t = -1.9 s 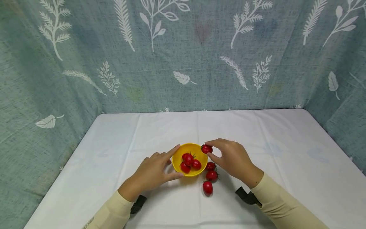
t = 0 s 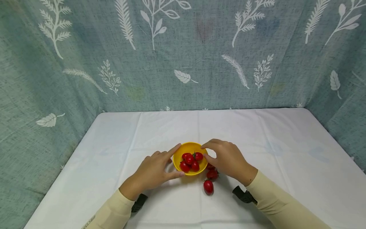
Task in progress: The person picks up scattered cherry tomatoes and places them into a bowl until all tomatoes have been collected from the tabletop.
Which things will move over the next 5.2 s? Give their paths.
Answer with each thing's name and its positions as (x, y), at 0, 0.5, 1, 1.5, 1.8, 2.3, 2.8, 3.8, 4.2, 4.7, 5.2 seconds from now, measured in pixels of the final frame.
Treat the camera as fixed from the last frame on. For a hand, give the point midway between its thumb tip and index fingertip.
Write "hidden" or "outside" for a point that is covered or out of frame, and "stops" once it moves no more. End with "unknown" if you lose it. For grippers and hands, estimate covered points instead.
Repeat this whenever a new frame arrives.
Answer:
red cherry tomato: hidden (231, 158) (231, 158) (230, 159) (230, 158) (226, 155) (217, 152) (201, 159) (202, 159) stops
right hand: (196, 153) (215, 155) (221, 159) (222, 160) (222, 160) (218, 157) (209, 154) (192, 160) (192, 160) (202, 157) (205, 161)

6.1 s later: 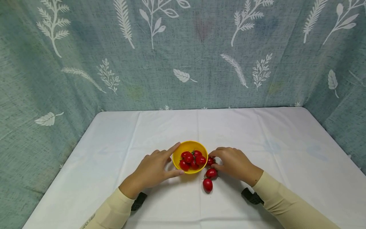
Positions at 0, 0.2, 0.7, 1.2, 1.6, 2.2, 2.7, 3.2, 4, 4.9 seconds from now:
red cherry tomato: (211, 162) (211, 161) (214, 156) (215, 148) (205, 146) (193, 147) (191, 148) stops
right hand: (204, 163) (204, 163) (208, 159) (208, 150) (199, 148) (187, 148) (184, 150) (186, 150) (204, 160) (203, 174)

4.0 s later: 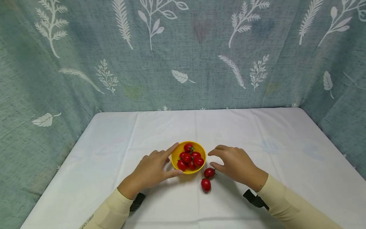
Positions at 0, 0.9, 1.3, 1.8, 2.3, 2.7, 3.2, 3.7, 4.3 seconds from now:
red cherry tomato: (209, 172) (209, 172) (209, 172) (211, 170) (213, 164) (208, 159) (195, 162) (190, 164) (189, 165)
right hand: (203, 160) (201, 174) (201, 174) (204, 171) (206, 165) (200, 161) (189, 163) (183, 166) (183, 166)

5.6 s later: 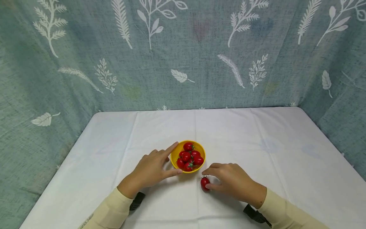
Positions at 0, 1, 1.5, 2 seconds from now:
red cherry tomato: (205, 183) (206, 179) (213, 163) (204, 149)
right hand: (198, 180) (198, 180) (205, 167) (195, 152)

